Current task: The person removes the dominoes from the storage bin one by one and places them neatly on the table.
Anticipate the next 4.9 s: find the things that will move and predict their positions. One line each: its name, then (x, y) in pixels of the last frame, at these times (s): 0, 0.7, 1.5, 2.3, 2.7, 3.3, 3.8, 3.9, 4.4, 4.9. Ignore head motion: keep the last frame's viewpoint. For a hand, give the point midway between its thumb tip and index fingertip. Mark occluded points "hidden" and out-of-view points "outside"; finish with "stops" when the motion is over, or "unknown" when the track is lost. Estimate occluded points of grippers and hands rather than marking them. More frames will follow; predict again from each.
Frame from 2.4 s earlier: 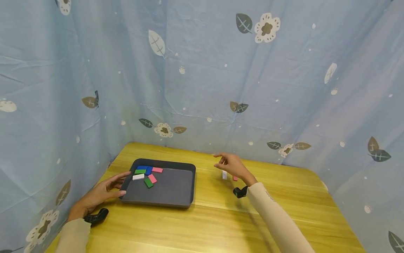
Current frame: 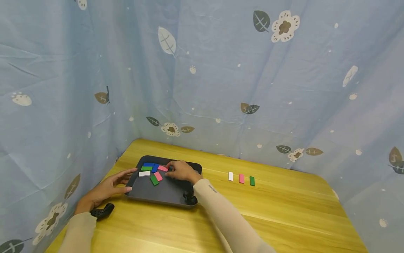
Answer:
pink domino: (163, 168) (161, 172) (164, 173) (179, 166) (191, 165) (205, 164) (221, 165) (224, 165) (238, 169) (250, 175)
right hand: (163, 172) (162, 173) (162, 175) (176, 168) (188, 166) (203, 165) (218, 166) (221, 166) (235, 170) (247, 176)

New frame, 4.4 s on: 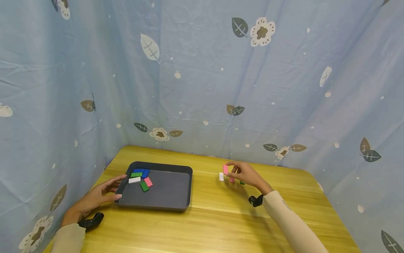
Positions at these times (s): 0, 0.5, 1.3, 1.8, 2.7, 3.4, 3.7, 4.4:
pink domino: (226, 169) (238, 174) (251, 180) stops
right hand: (224, 170) (236, 175) (250, 180) (252, 181) (251, 175) (225, 165) (212, 165) (183, 168)

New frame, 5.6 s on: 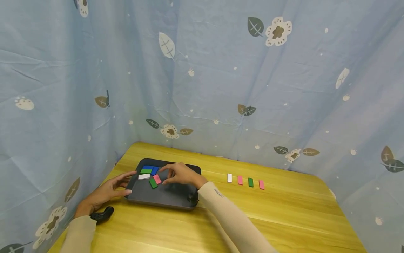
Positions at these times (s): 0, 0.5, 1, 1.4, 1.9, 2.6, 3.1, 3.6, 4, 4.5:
pink domino: (157, 179) (157, 179) (157, 179) (157, 181) (160, 181) (174, 172) (190, 169) (210, 169) (227, 170) (249, 175)
right hand: (159, 178) (157, 182) (156, 180) (155, 182) (158, 182) (172, 173) (188, 170) (208, 170) (225, 171) (247, 177)

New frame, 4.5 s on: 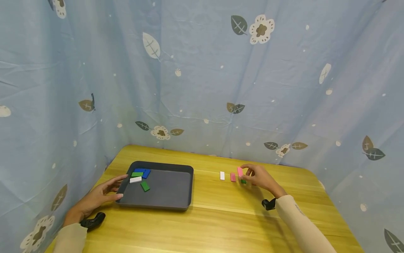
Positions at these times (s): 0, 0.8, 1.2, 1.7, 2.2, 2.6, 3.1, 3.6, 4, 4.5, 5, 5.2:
pink domino: (240, 172) (260, 180) stops
right hand: (238, 173) (259, 180) (262, 181) (262, 182) (261, 177) (250, 171) (228, 166) (207, 168) (191, 172) (168, 179) (151, 189) (147, 192)

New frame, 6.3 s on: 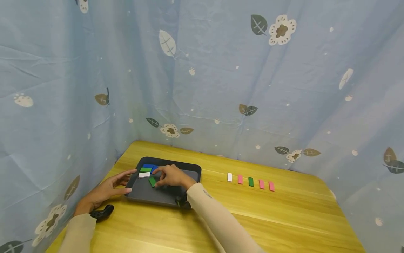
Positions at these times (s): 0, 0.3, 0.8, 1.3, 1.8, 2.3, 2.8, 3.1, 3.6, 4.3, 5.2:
green domino: (153, 181) (153, 181) (152, 182) (155, 180) (167, 172) (186, 170) (202, 170) (210, 173) (223, 181) (232, 190) (231, 190)
right hand: (151, 181) (152, 181) (151, 182) (153, 181) (164, 174) (184, 172) (200, 171) (209, 174) (222, 182) (230, 191) (230, 191)

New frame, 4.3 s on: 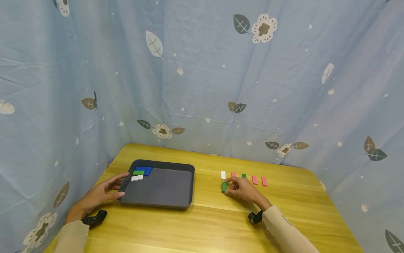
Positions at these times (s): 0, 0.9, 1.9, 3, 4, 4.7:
right hand: (223, 188) (222, 188) (186, 169) (156, 174) (150, 175) (145, 173)

